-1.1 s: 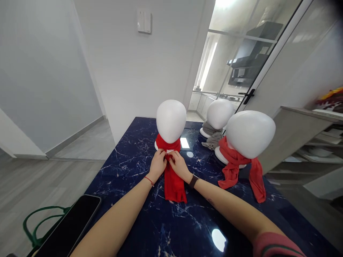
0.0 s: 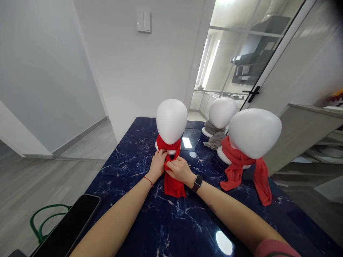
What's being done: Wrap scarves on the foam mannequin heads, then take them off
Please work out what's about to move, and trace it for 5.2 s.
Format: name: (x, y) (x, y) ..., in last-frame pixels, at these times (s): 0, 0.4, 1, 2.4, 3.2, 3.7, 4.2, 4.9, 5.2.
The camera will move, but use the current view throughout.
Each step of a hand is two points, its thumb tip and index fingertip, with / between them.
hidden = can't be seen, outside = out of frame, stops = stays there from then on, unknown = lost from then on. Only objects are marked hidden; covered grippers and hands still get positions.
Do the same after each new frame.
right hand: (166, 167)/(168, 168) (160, 180)/(162, 182) outside (174, 158)/(170, 149) (173, 155)/(173, 156) (187, 148)/(188, 145) (173, 158)/(169, 147) (174, 156)/(169, 151) (175, 155)/(171, 153)

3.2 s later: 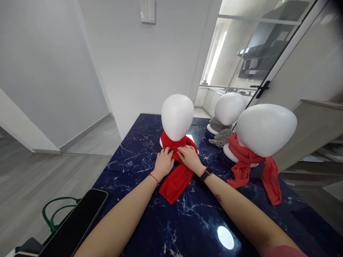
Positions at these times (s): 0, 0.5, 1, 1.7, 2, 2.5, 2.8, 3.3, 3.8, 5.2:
bright red scarf: (178, 168) (181, 164) (179, 167) (179, 166) (179, 167) (179, 167) (181, 162) stops
right hand: (178, 152)/(178, 153) (192, 145)/(193, 142) (178, 155)/(174, 143) (179, 153)/(174, 148) (180, 152)/(175, 150) (182, 152)/(179, 150) (188, 150)/(187, 148) (181, 155)/(178, 155) (179, 155)/(176, 154) unknown

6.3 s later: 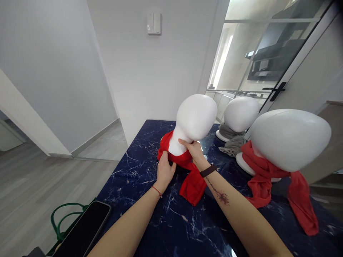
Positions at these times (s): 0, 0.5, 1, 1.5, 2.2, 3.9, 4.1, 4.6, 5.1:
white foam mannequin head: (194, 121) (204, 104) (174, 89) (152, 110) (151, 116) stops
bright red scarf: (185, 165) (173, 160) (178, 160) (173, 165) (177, 163) (172, 137) stops
left hand: (173, 162)/(171, 154) (175, 167)/(176, 168) (184, 165)/(177, 175) (184, 176)/(183, 176) (179, 169)/(178, 168) (158, 175)/(160, 166) (161, 175)/(165, 171) (162, 177)/(166, 175) (164, 178)/(168, 177)
right hand: (181, 140)/(183, 137) (179, 136)/(184, 131) (167, 115)/(170, 113) (144, 126)/(155, 119) (170, 155)/(169, 149) (172, 152)/(175, 140) (177, 180)/(176, 174) (180, 192)/(181, 195) (180, 191)/(181, 195)

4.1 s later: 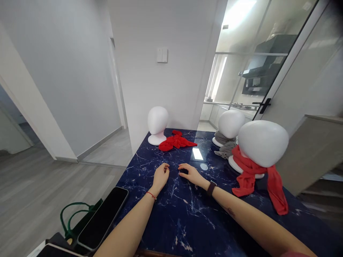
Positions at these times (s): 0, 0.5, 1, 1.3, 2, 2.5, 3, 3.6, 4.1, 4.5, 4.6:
left hand: (167, 170)/(171, 167) (168, 171)/(171, 170) (170, 171)/(173, 171) (171, 172)/(174, 172) (172, 170)/(175, 171) (177, 179)/(181, 179) (171, 178)/(175, 179) (177, 187)/(181, 188) (177, 187)/(182, 190) stops
right hand: (180, 174)/(179, 169) (183, 181)/(183, 185) (183, 181)/(183, 185) (182, 181)/(183, 184) (182, 181)/(183, 185) (182, 183)/(183, 188) (184, 180)/(186, 189) (183, 187)/(187, 198) (183, 186)/(187, 198) (185, 182)/(187, 194) (192, 177)/(192, 188)

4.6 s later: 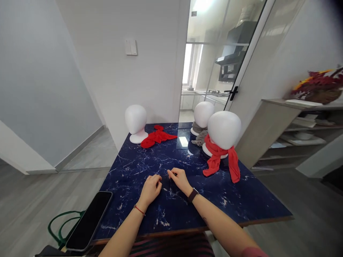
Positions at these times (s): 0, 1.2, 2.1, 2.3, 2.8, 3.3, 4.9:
white foam mannequin head: (223, 132) (224, 134) (165, 139) stops
coral red scarf: (218, 153) (214, 161) (169, 175) (170, 174) (169, 171) (163, 165) (168, 174)
left hand: (159, 181)/(162, 182) (157, 179)/(160, 180) (159, 174)/(163, 165) (161, 168)/(164, 165) (158, 167)/(159, 167) (152, 164)/(152, 163) (161, 176)/(166, 171)
right hand: (169, 170)/(170, 179) (221, 153)/(222, 155) (170, 164)/(170, 164) (172, 162)/(172, 161) (176, 156)/(174, 158) unknown

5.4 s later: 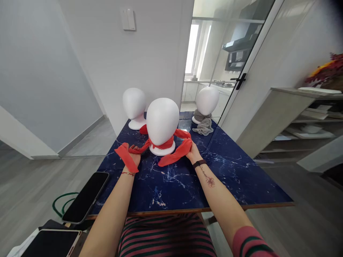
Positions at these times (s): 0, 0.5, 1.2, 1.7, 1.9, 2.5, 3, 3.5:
coral red scarf: (163, 147) (160, 148) (160, 149) (161, 157) (159, 153) (160, 155) stops
left hand: (129, 143)/(133, 146) (151, 148)/(149, 142) (153, 147)/(154, 145) (156, 155)/(156, 155) (152, 152)/(153, 150) (153, 153)/(157, 147) (152, 153)/(156, 144) (158, 155)/(159, 153)
right hand: (186, 138)/(188, 140) (181, 142)/(183, 141) (188, 139)/(192, 135) (171, 151)/(167, 153) (166, 154)/(163, 156) (169, 150)/(170, 152) (167, 148)/(172, 139) (160, 147)/(173, 136)

